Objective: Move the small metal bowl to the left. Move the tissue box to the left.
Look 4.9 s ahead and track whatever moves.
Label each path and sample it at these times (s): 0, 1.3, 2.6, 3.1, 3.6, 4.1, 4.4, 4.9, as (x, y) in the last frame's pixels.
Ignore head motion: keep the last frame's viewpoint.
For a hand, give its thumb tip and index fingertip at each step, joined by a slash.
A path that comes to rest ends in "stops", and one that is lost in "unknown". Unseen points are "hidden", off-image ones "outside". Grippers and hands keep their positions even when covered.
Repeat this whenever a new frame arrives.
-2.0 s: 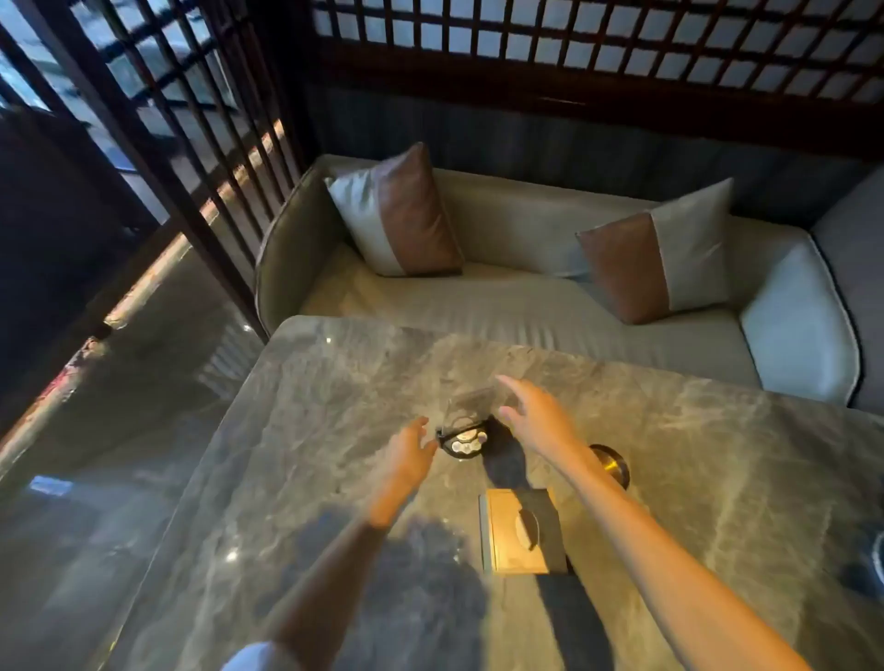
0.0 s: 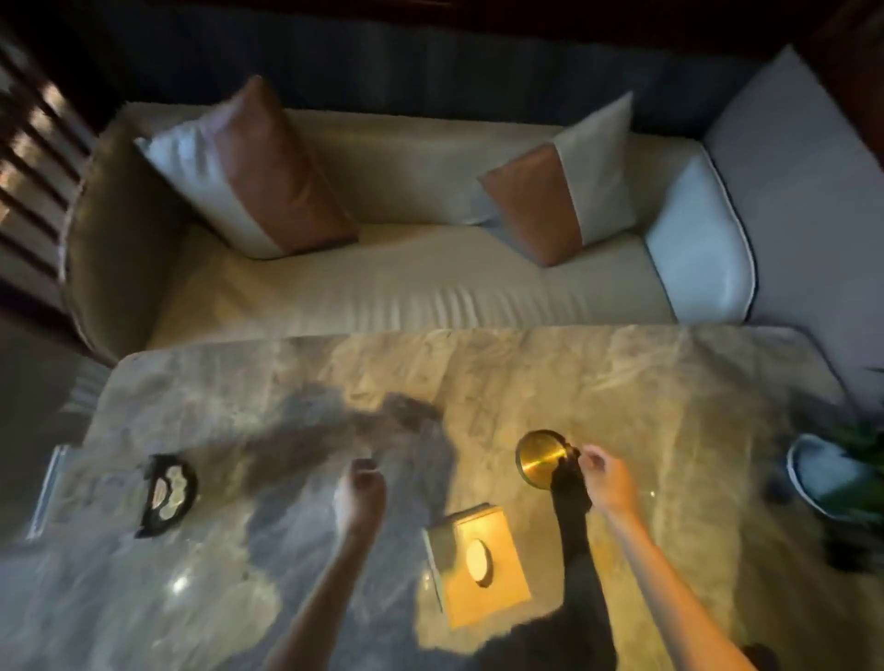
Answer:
small brass metal bowl: (544, 458) (431, 454) (149, 611) (164, 610) stops
tan square tissue box: (477, 563) (477, 563) (477, 563) (477, 563) (329, 633) outside outside outside
left hand: (383, 473)/(384, 470) (402, 479)/(409, 459) (135, 643)/(136, 621) (441, 603)/(433, 571) outside outside outside outside
right hand: (582, 460)/(579, 454) (460, 460)/(449, 452) (265, 574)/(260, 561) (512, 584)/(520, 554) (369, 654)/(351, 608) outside outside/(238, 669) outside/(500, 665)

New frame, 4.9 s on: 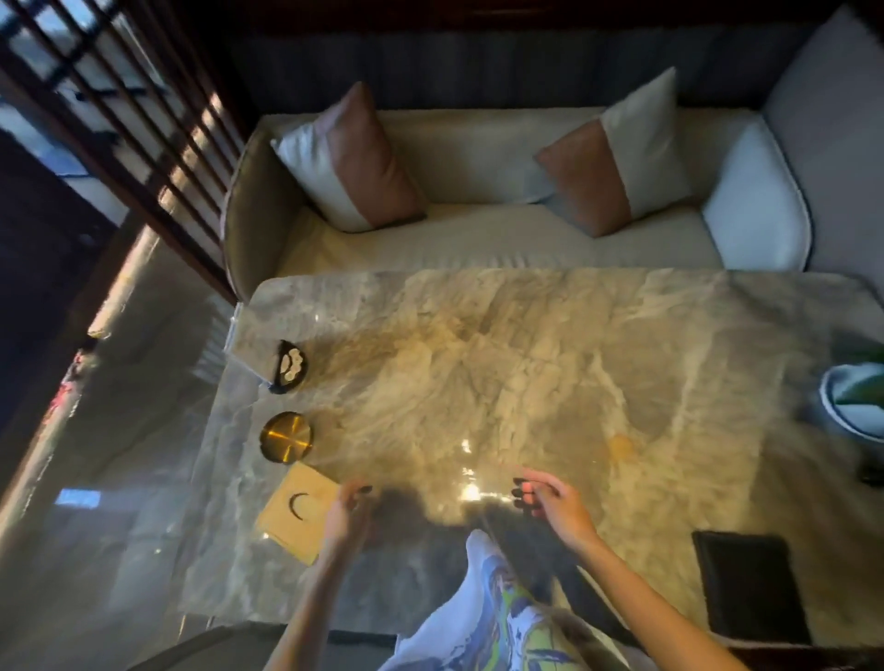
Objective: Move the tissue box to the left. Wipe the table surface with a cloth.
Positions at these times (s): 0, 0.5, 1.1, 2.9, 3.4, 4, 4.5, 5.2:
folded dark gray cloth: (750, 585) (750, 585) (750, 585) (682, 468) (733, 394) (636, 438) (591, 471) (577, 424)
left hand: (366, 498)/(372, 495) (577, 544)/(591, 543) (688, 570)/(711, 579) (703, 499)/(697, 481) (548, 468)/(521, 447) (525, 482)/(508, 446) stops
right hand: (538, 493)/(524, 486) (703, 579)/(689, 565) (780, 613)/(761, 596) (749, 474)/(712, 473) (755, 403)/(735, 408) (637, 449)/(634, 433) (583, 467)/(592, 443) (547, 431)/(563, 404)

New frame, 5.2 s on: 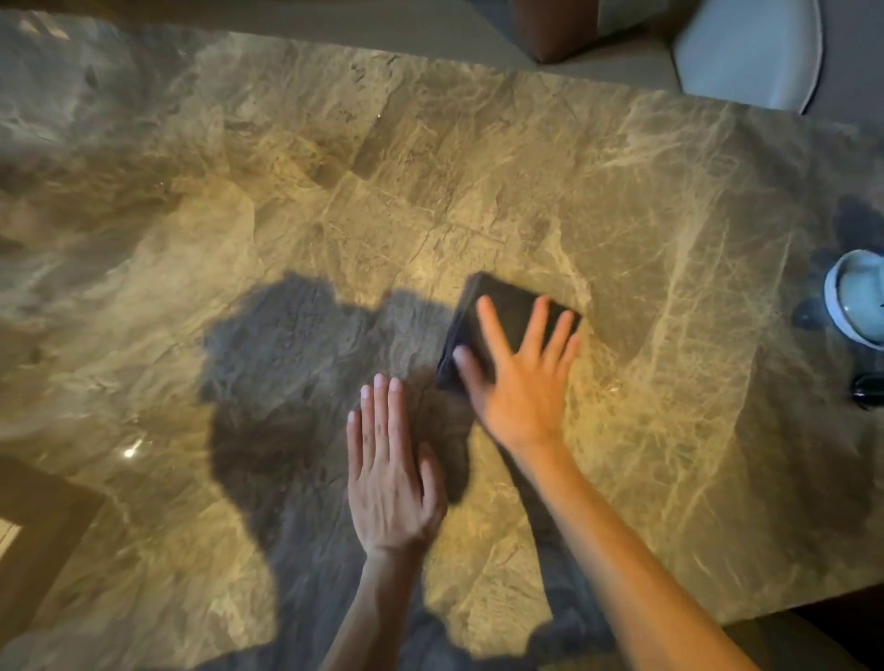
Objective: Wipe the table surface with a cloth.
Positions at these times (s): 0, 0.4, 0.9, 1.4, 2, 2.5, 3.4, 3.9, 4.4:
folded dark gray cloth: (508, 336) (599, 343) (650, 371) (643, 389) (644, 345) (667, 396) (595, 450) (501, 450) (477, 440)
right hand: (464, 353)/(492, 306) (562, 336)/(598, 310) (612, 357)/(651, 337) (609, 375)/(643, 357) (607, 332)/(642, 315) (631, 403)/(654, 372) (580, 469)/(582, 419) (475, 490)/(452, 442) (456, 476)/(432, 435)

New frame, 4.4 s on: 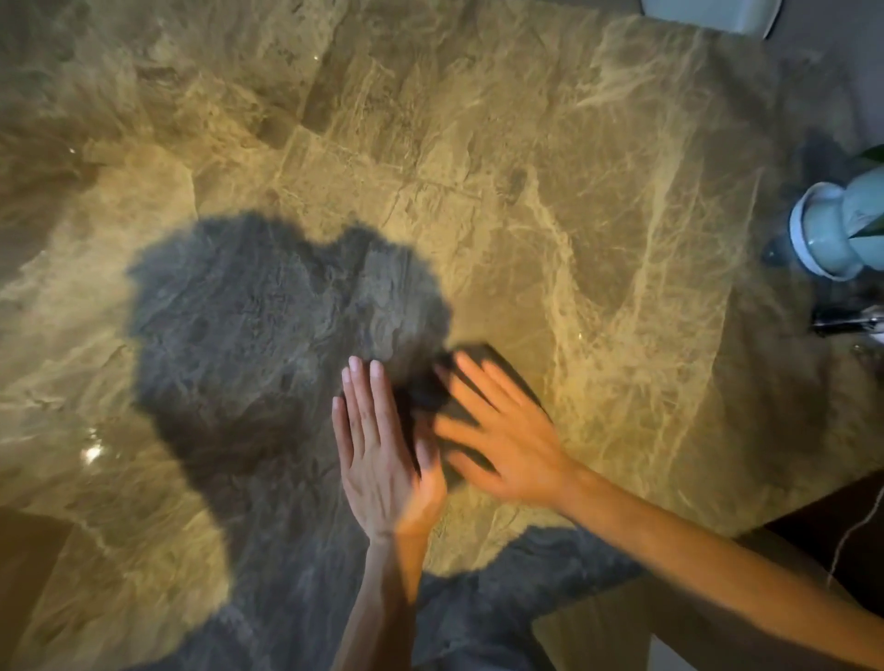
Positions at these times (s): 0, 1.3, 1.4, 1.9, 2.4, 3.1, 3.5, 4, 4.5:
folded dark gray cloth: (470, 408) (532, 551) (561, 585) outside outside (805, 444) outside (761, 276) (763, 284)
left hand: (416, 423)/(371, 364) (553, 647)/(545, 582) outside/(512, 616) outside outside/(586, 646) (779, 435)/(782, 424) outside (756, 360)/(745, 343) (728, 340)/(728, 340)
right hand: (451, 446)/(424, 408) (521, 640)/(486, 585) (541, 651)/(509, 610) outside outside/(678, 603) outside outside (832, 334)/(812, 325) (784, 340)/(809, 348)

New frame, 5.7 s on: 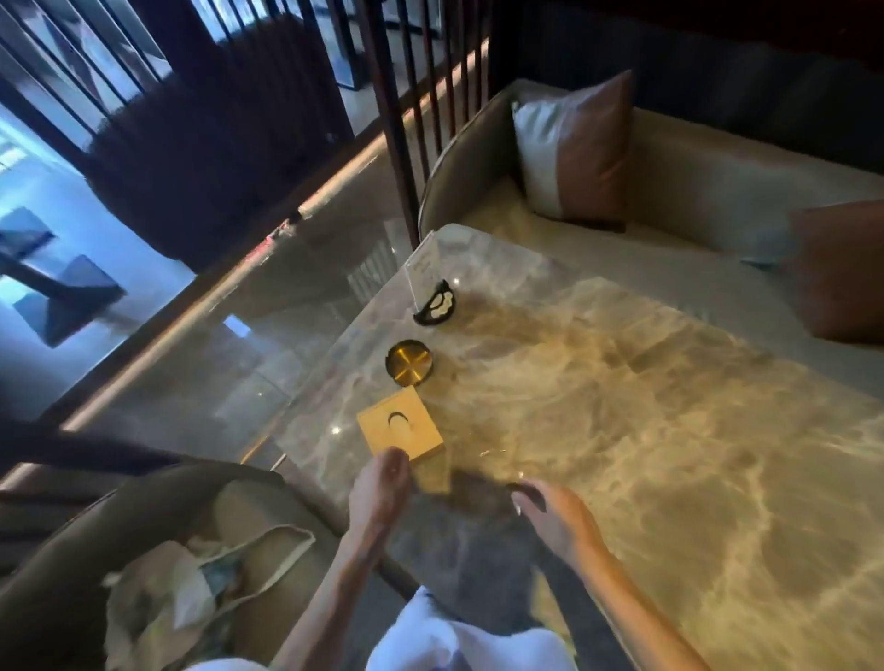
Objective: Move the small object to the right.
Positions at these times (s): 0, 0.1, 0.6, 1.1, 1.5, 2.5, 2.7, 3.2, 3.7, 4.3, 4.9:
acrylic table sign with black base: (428, 288) (428, 288) (428, 288) (429, 286) (437, 298) (760, 530) (810, 577) outside outside outside outside
left hand: (405, 459)/(404, 473) (380, 437)/(384, 449) (362, 348)/(367, 351) (412, 278)/(408, 286) (417, 257)/(418, 267) (700, 538)/(709, 542) (768, 583)/(772, 591) outside outside outside outside
right hand: (514, 499)/(517, 486) (488, 479)/(491, 470) (444, 375)/(451, 371) (431, 249)/(409, 230) (422, 244)/(418, 243) outside outside outside outside outside outside

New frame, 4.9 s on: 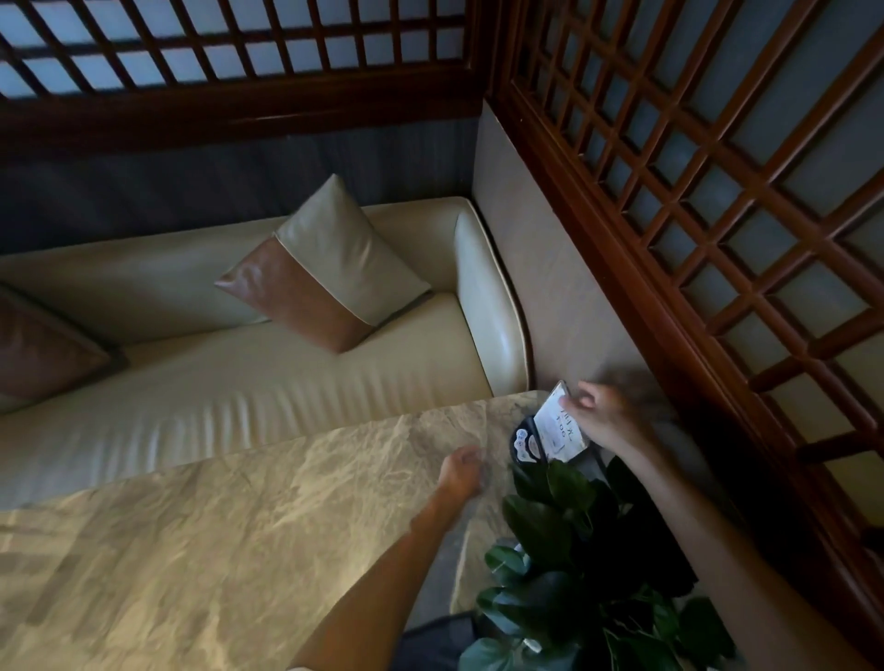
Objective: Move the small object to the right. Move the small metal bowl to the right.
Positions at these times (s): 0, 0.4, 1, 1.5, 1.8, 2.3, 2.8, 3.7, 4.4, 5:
small brass metal bowl: outside outside outside outside outside outside outside outside (447, 473) (464, 488)
left hand: (477, 467)/(486, 462) (272, 513)/(286, 499) outside outside outside outside outside outside (407, 472)/(426, 462) (430, 491)/(442, 480)
right hand: (555, 397)/(571, 390) (382, 464)/(384, 468) outside outside outside outside outside outside (473, 496)/(461, 491) (491, 506)/(481, 503)

